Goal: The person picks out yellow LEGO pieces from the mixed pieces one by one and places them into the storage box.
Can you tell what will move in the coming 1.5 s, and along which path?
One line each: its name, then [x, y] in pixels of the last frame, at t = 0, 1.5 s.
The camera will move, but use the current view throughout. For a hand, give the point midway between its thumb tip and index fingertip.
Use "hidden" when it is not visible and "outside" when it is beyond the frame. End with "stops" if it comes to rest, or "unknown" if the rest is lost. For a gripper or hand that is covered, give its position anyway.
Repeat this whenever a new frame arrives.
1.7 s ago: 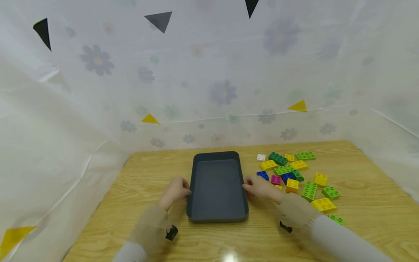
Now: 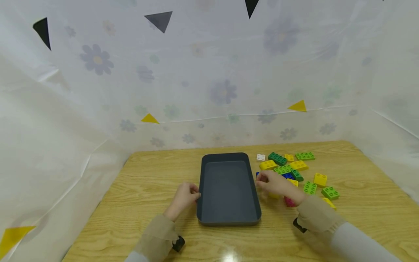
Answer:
right hand: [258, 185] [273, 194]

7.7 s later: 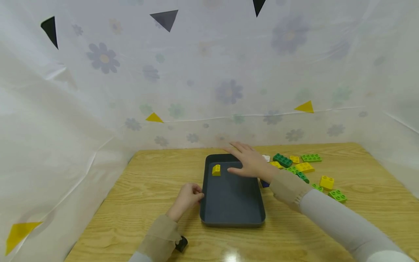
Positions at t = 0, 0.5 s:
right hand: [228, 160] [250, 163]

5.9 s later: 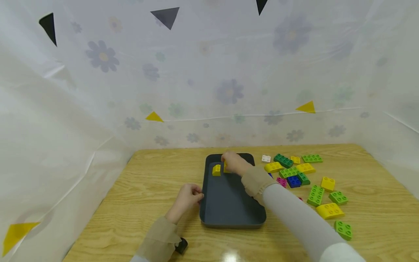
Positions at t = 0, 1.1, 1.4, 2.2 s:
right hand: [225, 165] [225, 168] [225, 168] [224, 153]

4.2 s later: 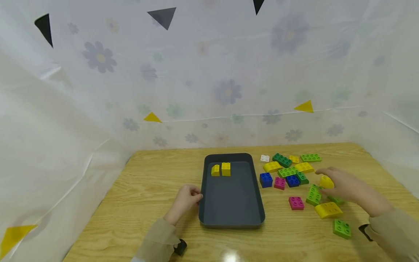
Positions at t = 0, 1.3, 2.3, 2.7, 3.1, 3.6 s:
long curved yellow brick: [329, 210] [326, 210] [319, 192] [303, 174] [284, 160] [264, 156]
right hand: [319, 183] [326, 212] [317, 195] [301, 176] [283, 164] [264, 157]

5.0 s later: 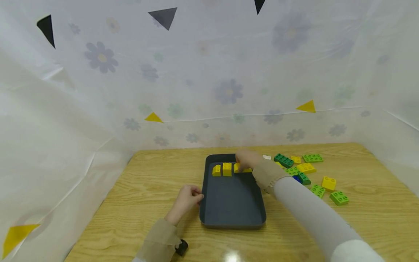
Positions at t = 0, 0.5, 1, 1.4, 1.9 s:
right hand: [241, 170] [239, 172] [239, 173] [239, 173] [236, 161]

